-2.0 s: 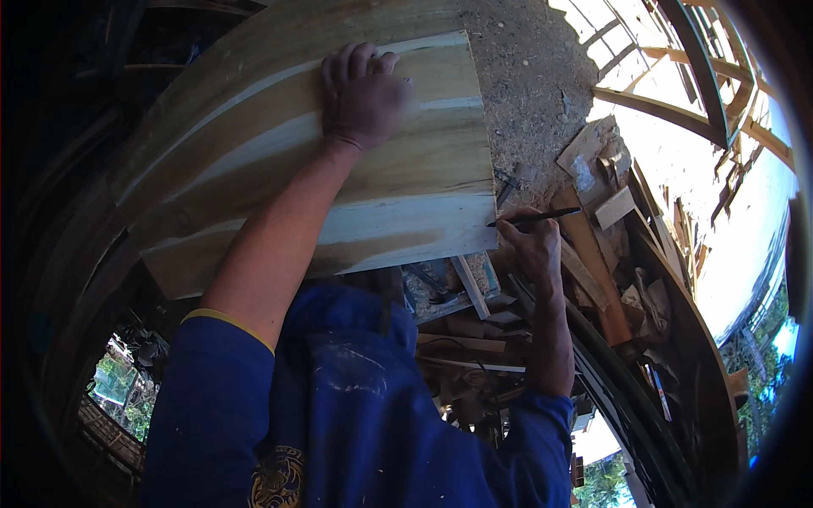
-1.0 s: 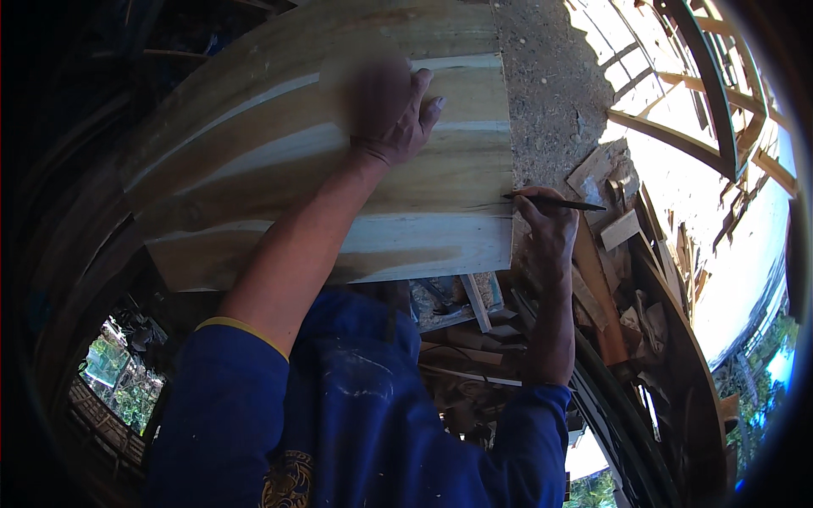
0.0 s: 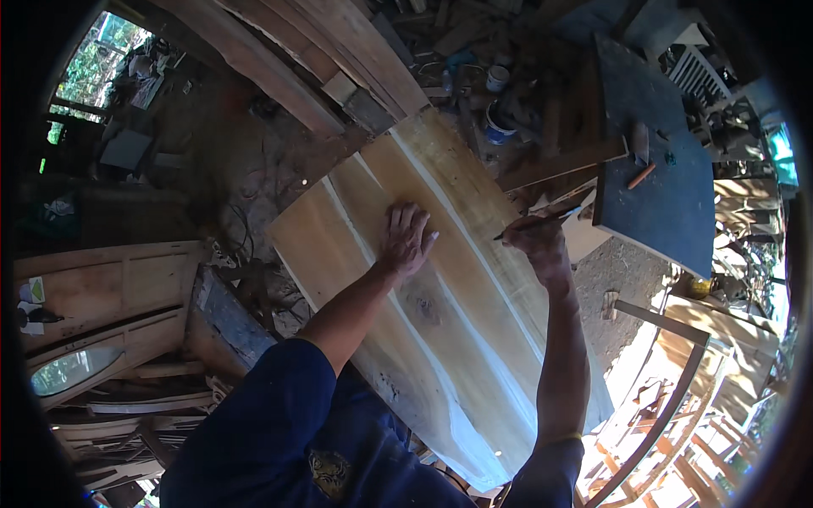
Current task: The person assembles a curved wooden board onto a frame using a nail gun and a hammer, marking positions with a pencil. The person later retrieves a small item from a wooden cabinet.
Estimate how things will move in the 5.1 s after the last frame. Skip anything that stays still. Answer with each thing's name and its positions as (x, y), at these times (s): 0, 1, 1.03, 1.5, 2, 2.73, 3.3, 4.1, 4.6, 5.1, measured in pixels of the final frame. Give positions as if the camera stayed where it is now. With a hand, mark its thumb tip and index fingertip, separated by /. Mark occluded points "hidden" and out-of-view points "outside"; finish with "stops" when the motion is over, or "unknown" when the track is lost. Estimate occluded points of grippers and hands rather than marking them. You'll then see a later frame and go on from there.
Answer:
black pencil: (536, 224) (469, 100) (469, 100) (477, 109) (503, 137) (546, 198) (572, 245) (605, 315) (620, 361) (627, 387)
left hand: (442, 240)/(432, 218) (445, 254)/(439, 230) (445, 254)/(439, 230) (445, 255)/(439, 228) (441, 252)/(436, 224) (524, 341)/(525, 320) (517, 331)/(524, 310) (514, 323)/(520, 306) stops
right hand: (517, 239)/(514, 237) (447, 113)/(450, 113) (447, 113)/(450, 114) (459, 124)/(461, 126) (484, 155)/(484, 154) (525, 215)/(526, 211) (553, 261)/(554, 256) (586, 329)/(586, 327) (603, 376)/(603, 374) (612, 399)/(612, 397)

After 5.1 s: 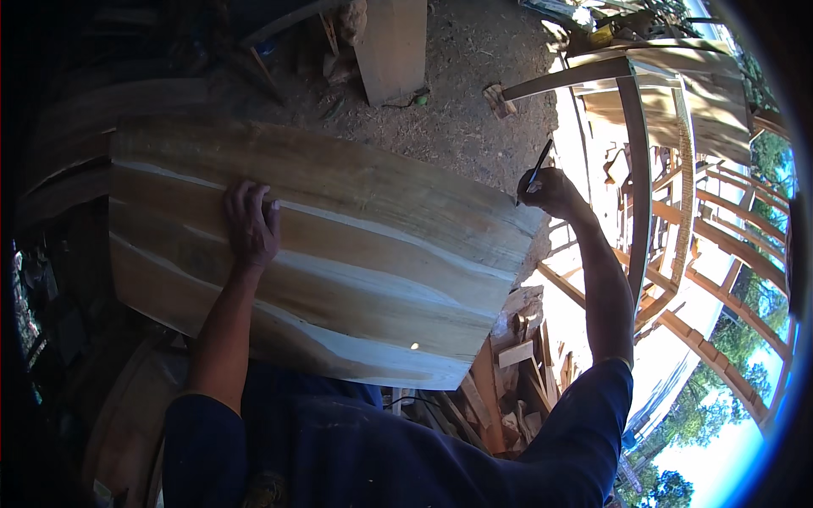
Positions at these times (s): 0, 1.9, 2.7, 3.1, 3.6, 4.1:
large striped wooden board: (324, 254) (317, 180) (327, 193) (344, 201) (346, 206) (353, 181)
blue and grey pneumatic nail gun: hidden (435, 482) (324, 378) (362, 421) (480, 420) (443, 404)
left hand: (276, 202)/(266, 184) (486, 325)/(487, 307) (486, 333)/(477, 319) (485, 335)/(478, 323) (481, 336)/(475, 322) (477, 325)/(472, 314)
right hand: (524, 197)/(524, 194) outside (313, 374)/(317, 384) (353, 421)/(355, 423) (467, 425)/(468, 420) (435, 424)/(442, 417)

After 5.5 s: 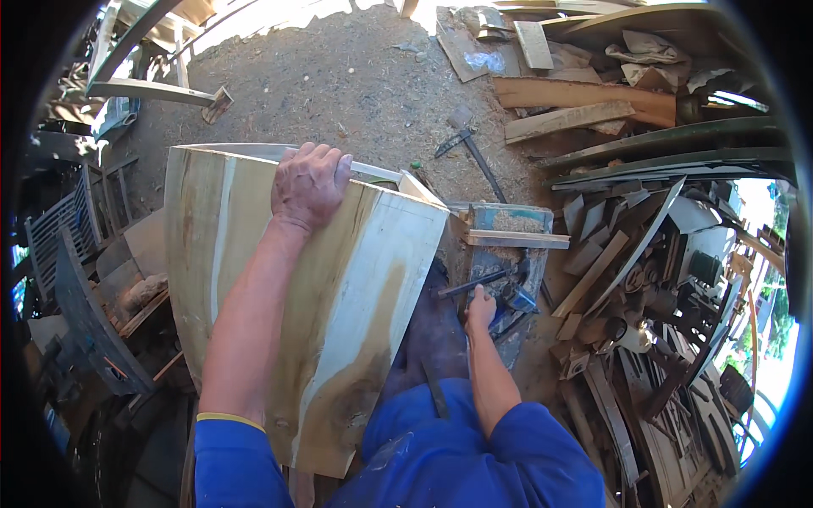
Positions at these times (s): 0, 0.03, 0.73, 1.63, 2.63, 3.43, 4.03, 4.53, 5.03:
large striped wooden board: (299, 292) (299, 290) (286, 283) (274, 285) (277, 293) (237, 265) (239, 282) (272, 267) (294, 246)
claw hammer with dark handle: (480, 282) (481, 282) (495, 287) (458, 253) (363, 290) (340, 296) (376, 286) stops
left hand: (353, 156)/(339, 166) (356, 155)/(341, 165) (359, 157)/(345, 167) (361, 159)/(350, 169) (270, 137)/(261, 147) (275, 145)/(260, 158) (280, 142)/(266, 154) (266, 137)/(258, 149) (385, 161)/(368, 165)
right hand: (482, 292)/(501, 298) (478, 284)/(494, 292) (513, 280)/(492, 277) (456, 278)/(467, 259) (394, 313)/(386, 284) (360, 304)/(342, 278) (318, 190)/(301, 157) (502, 315)/(509, 319) (482, 314)/(498, 315)

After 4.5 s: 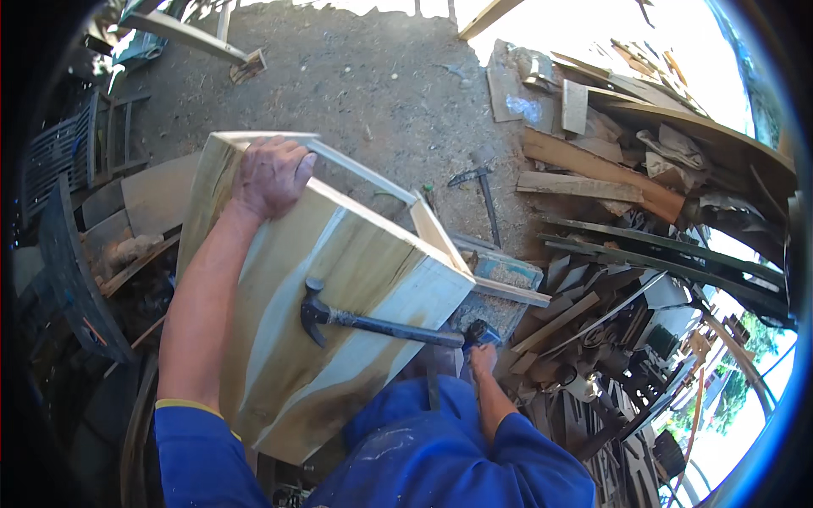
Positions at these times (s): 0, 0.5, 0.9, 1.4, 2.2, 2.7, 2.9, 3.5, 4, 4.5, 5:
large striped wooden board: (299, 292) (304, 233) (309, 239) (300, 261) (294, 276) (301, 274) (303, 272) (299, 274) (300, 277) (303, 285) (301, 277)
blue and grey pneumatic nail gun: (480, 335) (478, 328) (500, 333) (565, 225) (491, 325) (490, 323) (493, 319) (476, 307) stops
left hand: (314, 159)/(301, 166) (426, 218)/(406, 213) (422, 215)/(402, 214) (421, 209)/(403, 210) (429, 216)/(407, 221) (428, 215)/(407, 223) (428, 214)/(407, 222) (423, 202)/(404, 211) stops
right hand: (474, 347)/(480, 351) (453, 339)/(468, 343) (490, 347)/(507, 354) (555, 236)/(555, 239) (494, 349)/(500, 317) (490, 343)/(498, 319) (491, 344)/(502, 320) (483, 329)/(481, 299) (487, 331)/(487, 309) (482, 337)/(483, 310) (489, 335)/(489, 301)

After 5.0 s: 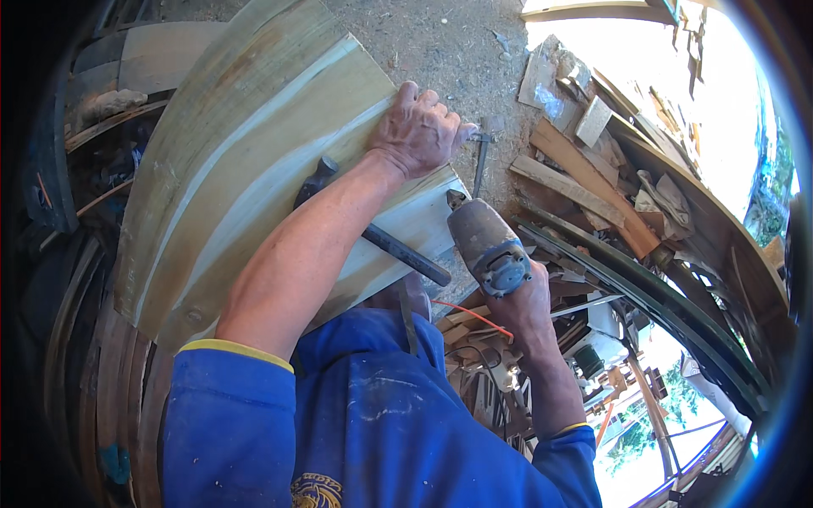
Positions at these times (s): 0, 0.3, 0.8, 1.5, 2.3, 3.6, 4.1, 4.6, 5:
large striped wooden board: (277, 175) (281, 183) (286, 178) (231, 182) stops
blue and grey pneumatic nail gun: (488, 248) (483, 239) (545, 238) (410, 264) (182, 358) (220, 349) stops
left hand: (474, 127)/(445, 131) (444, 99)/(422, 96) (439, 97)/(419, 97) (333, 295)/(359, 285) (242, 394)/(212, 359) (374, 376)/(378, 373) (349, 366)/(346, 354) (295, 416)/(295, 401) (293, 410)/(287, 403)
right hand: (486, 279)/(496, 245) (482, 265)/(492, 243) (528, 272)/(527, 264) (422, 299)/(426, 250) (283, 397)/(250, 389) (243, 326)/(239, 321) (238, 372)/(236, 364) (202, 373)/(201, 367) (193, 374)/(193, 369)

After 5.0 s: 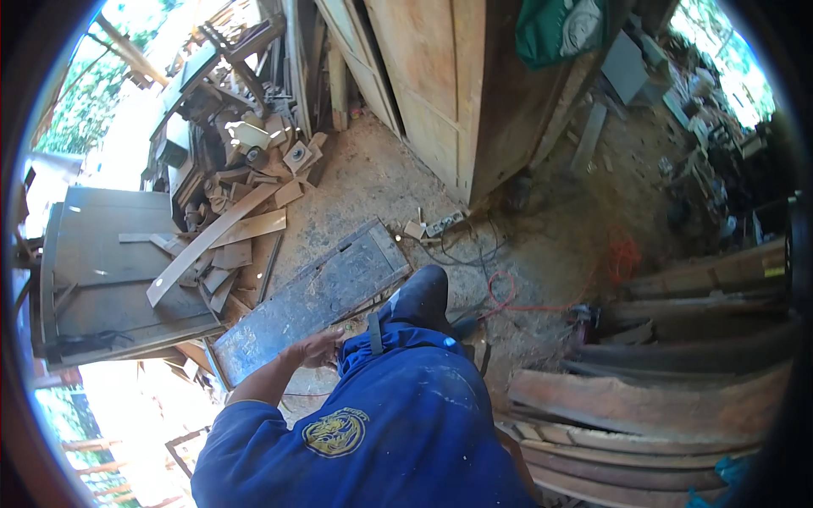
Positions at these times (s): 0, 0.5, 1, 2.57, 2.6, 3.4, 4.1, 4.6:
wooden cabinet door with oval mirror: (360, 63) (360, 63) (360, 63) (239, 11) (241, 10) outside outside outside
wooden cabinet door with papers and stickers: (426, 83) (426, 83) (426, 83) outside outside outside stops
left hand: (346, 345)/(349, 355) (394, 324)/(393, 326) (369, 273)/(371, 280) (238, 40)/(234, 47) (235, 39)/(231, 47) (226, 40)/(225, 46) (330, 17)/(337, 15) (369, 2)/(377, 7)
right hand: (492, 423)/(496, 420) (498, 288)/(502, 278) (408, 144)/(404, 128) (370, 103)/(371, 98) (370, 100)/(372, 94) outside outside outside

